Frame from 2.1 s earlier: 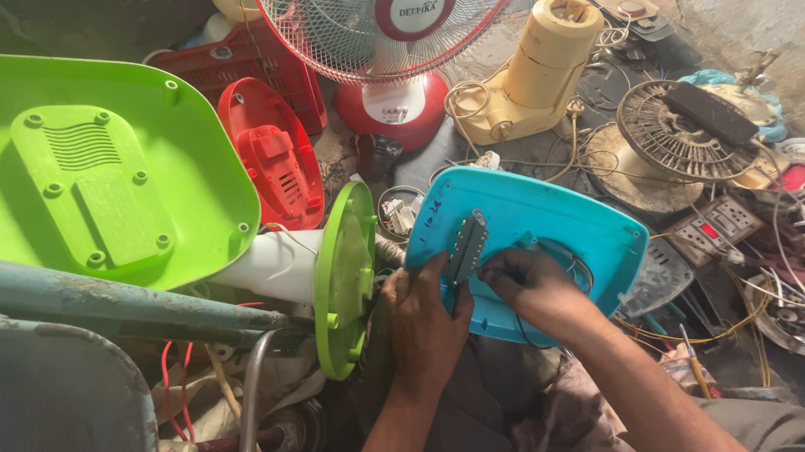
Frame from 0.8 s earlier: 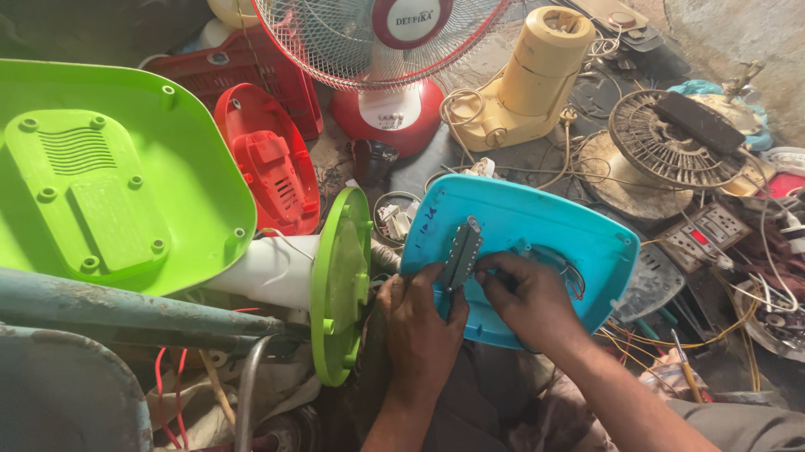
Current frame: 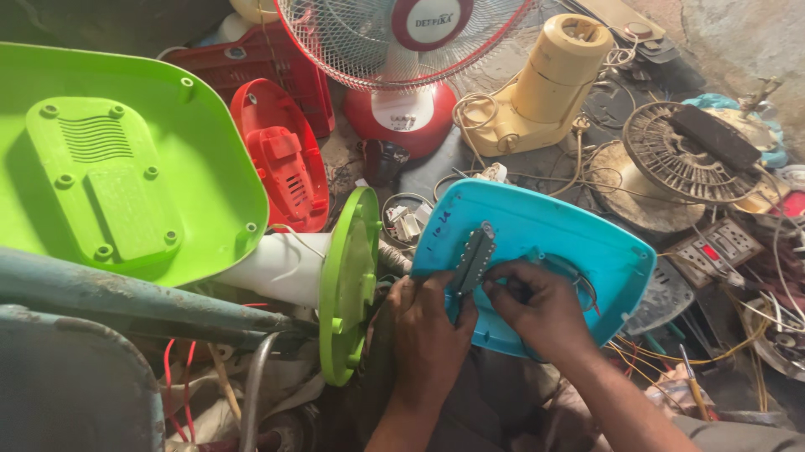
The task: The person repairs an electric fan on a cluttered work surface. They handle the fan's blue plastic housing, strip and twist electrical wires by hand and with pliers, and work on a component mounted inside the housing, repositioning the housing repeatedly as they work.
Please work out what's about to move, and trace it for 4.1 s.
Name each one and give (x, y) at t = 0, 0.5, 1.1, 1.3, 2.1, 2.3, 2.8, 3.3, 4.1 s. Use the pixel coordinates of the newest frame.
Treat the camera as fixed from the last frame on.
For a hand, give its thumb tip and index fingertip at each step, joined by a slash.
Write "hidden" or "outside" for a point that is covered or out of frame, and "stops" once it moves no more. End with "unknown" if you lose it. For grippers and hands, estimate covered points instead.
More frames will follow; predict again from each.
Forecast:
left hand: (468, 298)/(446, 275) (467, 297)/(447, 277) (467, 295)/(446, 289) stops

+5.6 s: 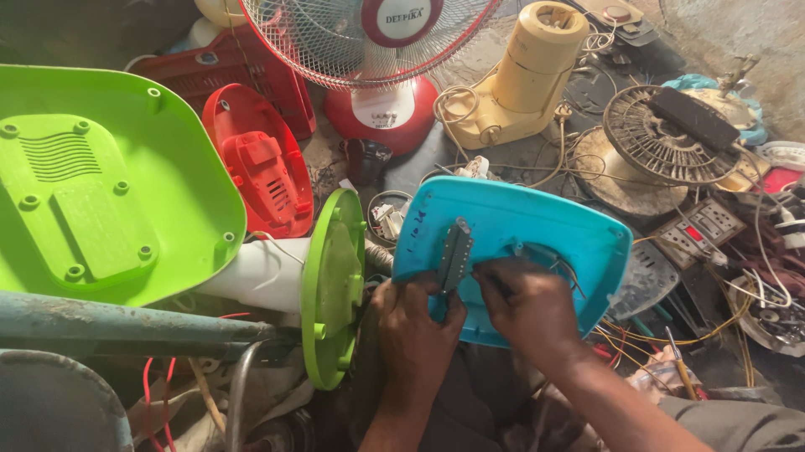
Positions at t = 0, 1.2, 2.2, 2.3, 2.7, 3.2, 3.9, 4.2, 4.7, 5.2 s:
left hand: (452, 296)/(434, 287) (454, 298)/(435, 292) (457, 298)/(438, 285) (461, 301)/(442, 283) (425, 306)/(418, 288) (458, 305)/(434, 285) (437, 297)/(414, 277) (386, 209)/(396, 194) (477, 324)/(470, 304) (515, 343)/(519, 324)
right hand: (480, 281)/(480, 272) (497, 317)/(468, 279) outside outside (690, 354)/(699, 327) (613, 350)/(615, 321) (629, 338)/(631, 305) (619, 331)/(618, 300) (611, 349)/(619, 322) (574, 330)/(582, 319)

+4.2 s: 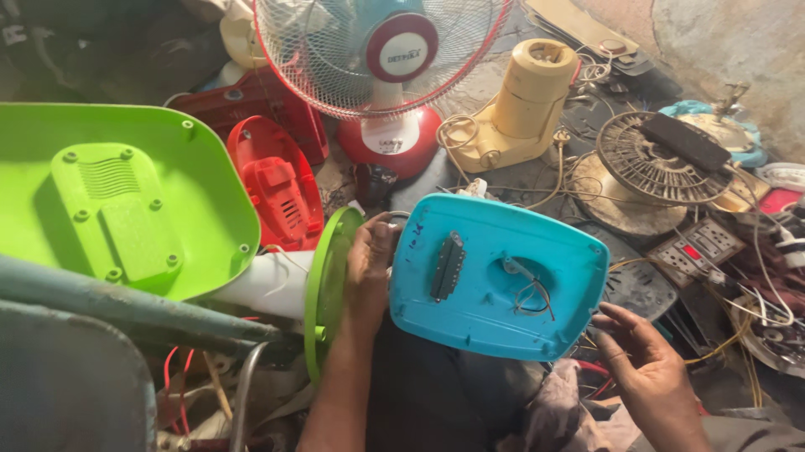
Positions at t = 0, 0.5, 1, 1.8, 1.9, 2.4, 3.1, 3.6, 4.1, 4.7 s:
blue plastic fan housing: (498, 276) (501, 275) (500, 275) (500, 271) (496, 273) (469, 271) (482, 271) stops
short yellow wire piece: hidden hidden hidden hidden hidden hidden hidden hidden outside (736, 361)
left hand: (379, 222)/(392, 210) (460, 325)/(453, 306) (497, 344)/(499, 326) (507, 328)/(510, 315) (505, 329)/(504, 317) (477, 325)/(470, 326) (577, 407)/(595, 400) (575, 402)/(595, 390) (614, 406)/(641, 385) (740, 346)/(740, 337)
right hand: (603, 340)/(603, 310) (591, 354)/(599, 328) (550, 332)/(557, 322) (522, 338)/(529, 324) (535, 349)/(543, 339) (558, 451)/(563, 446) outside/(800, 350) (744, 352)/(750, 359) outside (740, 403)/(725, 402)

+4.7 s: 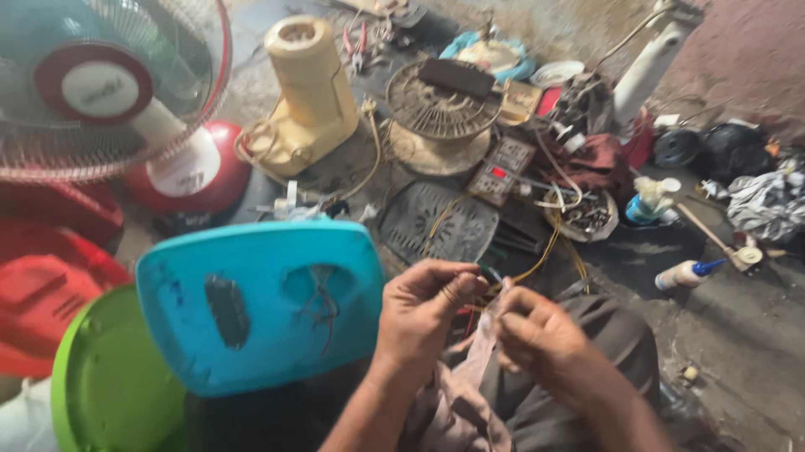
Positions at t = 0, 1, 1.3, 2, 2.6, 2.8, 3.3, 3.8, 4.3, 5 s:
short yellow wire piece: (488, 286) (379, 321) (386, 286) (389, 323) (379, 296) (369, 301) (423, 309) (424, 324) (411, 319) (406, 315)
red-handled wire stripper pliers: hidden hidden hidden hidden (622, 341) (620, 358) (481, 356) (454, 361) (453, 354) (455, 347)
left hand: (473, 278)/(475, 268) (397, 354)/(405, 351) (379, 345)/(383, 325) (350, 341)/(352, 328) (374, 351)/(376, 346) (362, 350)/(369, 349) (412, 358)/(407, 354) (416, 357)/(422, 339) (409, 356)/(410, 341) (399, 347)/(397, 333)
right hand: (508, 318)/(503, 320) (434, 379)/(421, 375) (431, 350)/(433, 336) (420, 313)/(425, 291) (592, 338)/(592, 313) (599, 344)/(601, 313) (475, 367)/(476, 310) (443, 372)/(432, 308) (443, 364)/(429, 308) (446, 353)/(441, 312)

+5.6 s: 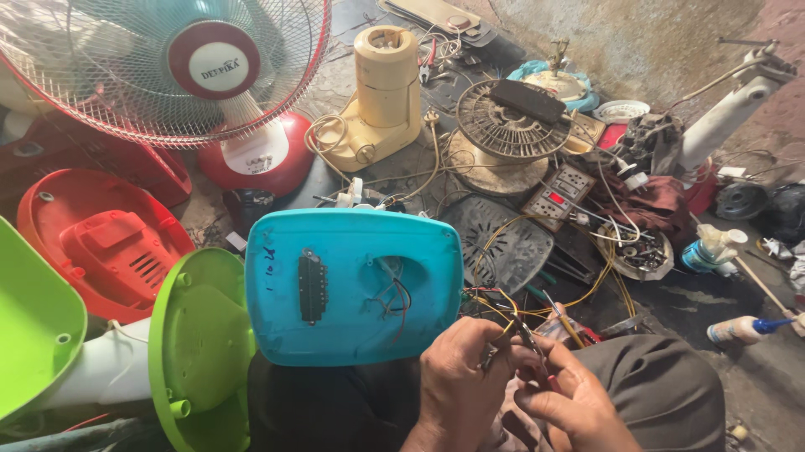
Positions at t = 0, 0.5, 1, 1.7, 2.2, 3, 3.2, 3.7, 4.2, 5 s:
short yellow wire piece: (511, 308) (525, 319) (524, 321) (539, 325) hidden hidden hidden (504, 329) (530, 362) (553, 361)
red-handled wire stripper pliers: (535, 352) (554, 361) (550, 362) (559, 355) (559, 336) (767, 311) (658, 349) (601, 355) (602, 376) (636, 351)
left hand: (522, 350)/(499, 342) (514, 348)/(520, 331) (513, 341)/(513, 331) (539, 364)/(525, 348) (566, 362)/(537, 350) (516, 347)/(500, 367) (470, 323)/(482, 354) (477, 309)/(503, 332) (513, 370)/(529, 372) (530, 379)/(534, 370)
right hand: (533, 402)/(519, 345) (549, 376)/(552, 318) (545, 378)/(540, 314) (549, 394)/(539, 342) (555, 379)/(536, 328) (770, 298)/(778, 266) (640, 366)/(648, 316) (580, 374)/(584, 318) (583, 390)/(573, 353) (611, 357)/(609, 320)

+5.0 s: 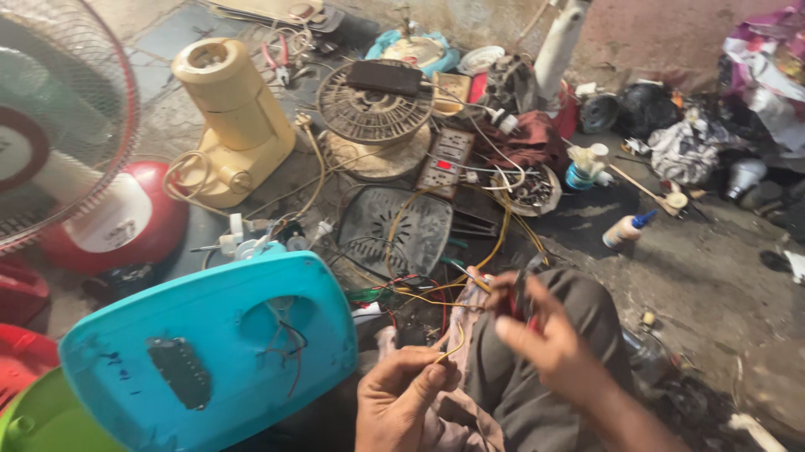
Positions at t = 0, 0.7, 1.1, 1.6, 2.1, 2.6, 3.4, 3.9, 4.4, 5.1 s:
short yellow wire piece: (454, 345) (448, 332) (449, 329) hidden hidden hidden (678, 259) (559, 268) (493, 275) (531, 247)
red-handled wire stripper pliers: (523, 305) (481, 369) (485, 365) (555, 286) (550, 411) (596, 410) stops
left hand: (438, 372)/(439, 361) (443, 367)/(436, 359) (447, 362)/(439, 353) (405, 355)/(398, 333) (444, 326)/(416, 285) (465, 369)/(455, 327) (547, 329)/(561, 277) (533, 270)/(533, 265) (465, 288)/(476, 292) (435, 315)/(443, 315)
right hand: (500, 322)/(493, 285) (469, 396)/(449, 333) (480, 379)/(462, 335) (526, 316)/(520, 280) (557, 415)/(563, 354) (720, 340)/(709, 327) (689, 281)/(685, 278) (591, 292)/(581, 285) (561, 266)/(553, 256) (538, 245)/(540, 246)

